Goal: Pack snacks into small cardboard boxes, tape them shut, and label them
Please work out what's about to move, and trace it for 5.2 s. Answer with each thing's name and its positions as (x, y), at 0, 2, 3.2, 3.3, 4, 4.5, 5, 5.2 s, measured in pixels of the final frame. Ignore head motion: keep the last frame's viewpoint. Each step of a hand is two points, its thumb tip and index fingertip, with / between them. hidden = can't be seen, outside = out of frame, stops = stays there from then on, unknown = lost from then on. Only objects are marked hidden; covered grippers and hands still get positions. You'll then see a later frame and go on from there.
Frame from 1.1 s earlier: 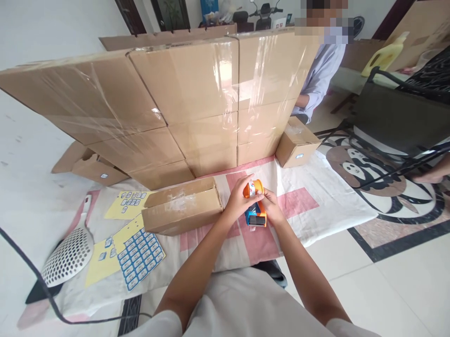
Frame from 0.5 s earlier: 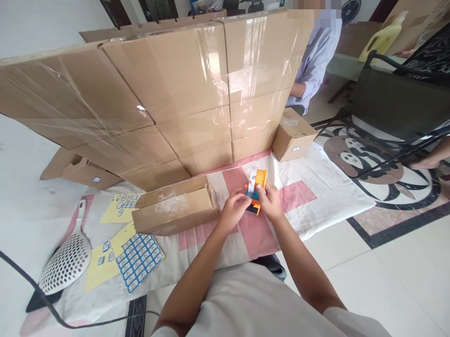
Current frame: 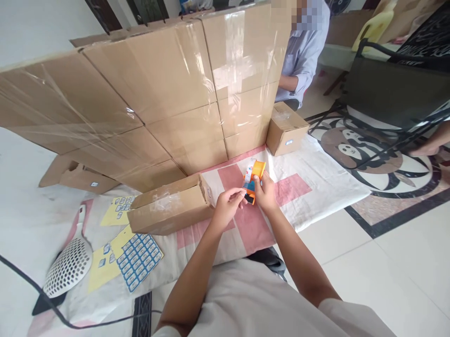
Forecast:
orange and blue tape dispenser: (254, 181) (263, 183) (245, 174) stops
strip of clear tape: hidden (248, 223) (226, 245) (224, 249) (177, 240) (136, 209) (146, 207) (146, 207)
left hand: (246, 191)/(247, 194) (247, 217)/(248, 221) (226, 242)/(228, 242) (225, 247)/(229, 245) (176, 239)/(183, 229) (142, 214)/(152, 217) (149, 214)/(145, 209) (147, 215)/(144, 211)
right hand: (255, 175)/(251, 181) (270, 168)/(268, 175) (227, 248)/(228, 247) (224, 253)/(226, 252) (176, 237)/(183, 246) (138, 200)/(143, 208) (148, 196)/(150, 204) (148, 193)/(151, 201)

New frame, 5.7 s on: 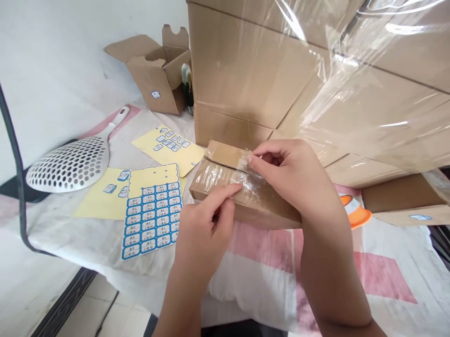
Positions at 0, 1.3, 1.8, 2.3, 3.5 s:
strip of clear tape: (242, 173) (241, 178) (245, 179) (252, 185) hidden
closed taped cardboard box: (243, 187) (242, 185) (245, 190) (250, 198) (442, 250)
left hand: (225, 200)/(241, 190) (224, 202)/(240, 198) (224, 202)/(239, 197) (225, 208)/(238, 198) (219, 218)/(230, 208)
right hand: (252, 159)/(251, 171) (243, 166)/(244, 155) (271, 160)/(243, 154) (282, 216)/(282, 161) (439, 275)/outside

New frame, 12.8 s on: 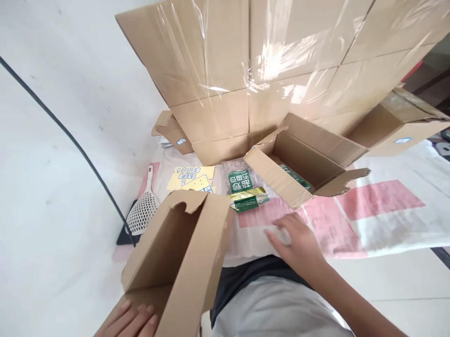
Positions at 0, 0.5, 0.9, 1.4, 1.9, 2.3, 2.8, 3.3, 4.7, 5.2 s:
narrow open cardboard box: hidden (212, 273) (248, 245) (244, 249) (239, 229) (208, 181) (209, 184) stops
clear and green snack bag: (243, 184) (236, 187) (236, 210) (236, 242) (242, 230) (209, 181) stops
yellow label sheets: (188, 178) (188, 178) (188, 178) (179, 195) (148, 212) (134, 227) (139, 216) (156, 200) (167, 177) (168, 174)
blue label sheet: (202, 186) (202, 186) (202, 186) (206, 194) (176, 235) (149, 267) (153, 242) (159, 229) (151, 224) (151, 224)
right hand: (265, 223)/(269, 212) (256, 183)/(241, 162) unknown

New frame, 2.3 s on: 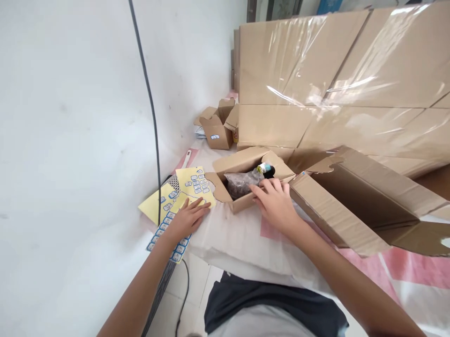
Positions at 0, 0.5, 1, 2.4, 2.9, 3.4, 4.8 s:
yellow label sheets: (172, 198) (176, 190) (192, 182) (205, 165) (207, 163) (212, 161) hidden
blue label sheet: (169, 239) (179, 218) (189, 208) (199, 199) (199, 199) (199, 199) hidden
left hand: (202, 215)/(209, 212) (197, 206)/(188, 193) (182, 190)/(171, 181) (206, 172)/(195, 162) (209, 173)/(206, 171) (209, 174)/(205, 171) unknown
right hand: (258, 196)/(250, 189) (274, 239)/(268, 234) (260, 247)/(252, 244) (262, 240)/(254, 237) (262, 239)/(255, 237) (264, 238)/(258, 237) (240, 248)/(240, 246)

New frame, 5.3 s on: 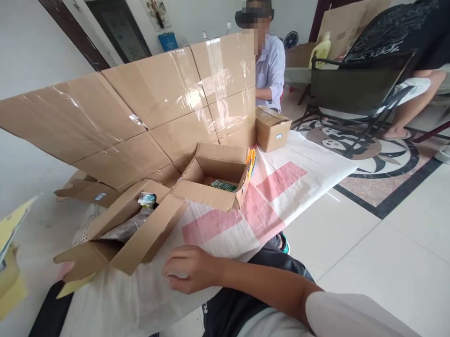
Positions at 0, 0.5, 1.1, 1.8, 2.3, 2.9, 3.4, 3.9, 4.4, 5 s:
orange and blue tape dispenser: (251, 161) (251, 161) (251, 161) (251, 161) (251, 161) (251, 161) (248, 158) (273, 161) (254, 161) (254, 161)
narrow open cardboard box: (134, 229) (134, 229) (134, 229) (134, 229) (134, 229) (134, 229) (134, 229) (134, 229) (132, 225) (155, 215)
wide open cardboard box: (214, 178) (214, 178) (214, 178) (214, 178) (214, 178) (214, 178) (214, 178) (214, 178) (218, 174) (213, 168)
clear and green snack bag: (134, 221) (134, 221) (134, 221) (134, 221) (134, 221) (134, 221) (134, 221) (134, 221) (132, 222) (159, 209)
yellow label sheets: hidden (168, 239) (155, 246) (202, 246) (308, 171) (285, 167) (290, 172) stops
right hand: (165, 283)/(164, 276) (191, 237)/(184, 233) (203, 236)/(205, 240) (217, 235)/(210, 233) (313, 182)/(310, 176) (298, 169)/(306, 158) (242, 152)/(244, 156) (277, 156)/(283, 154) (232, 192)/(215, 185) (223, 193)/(199, 179)

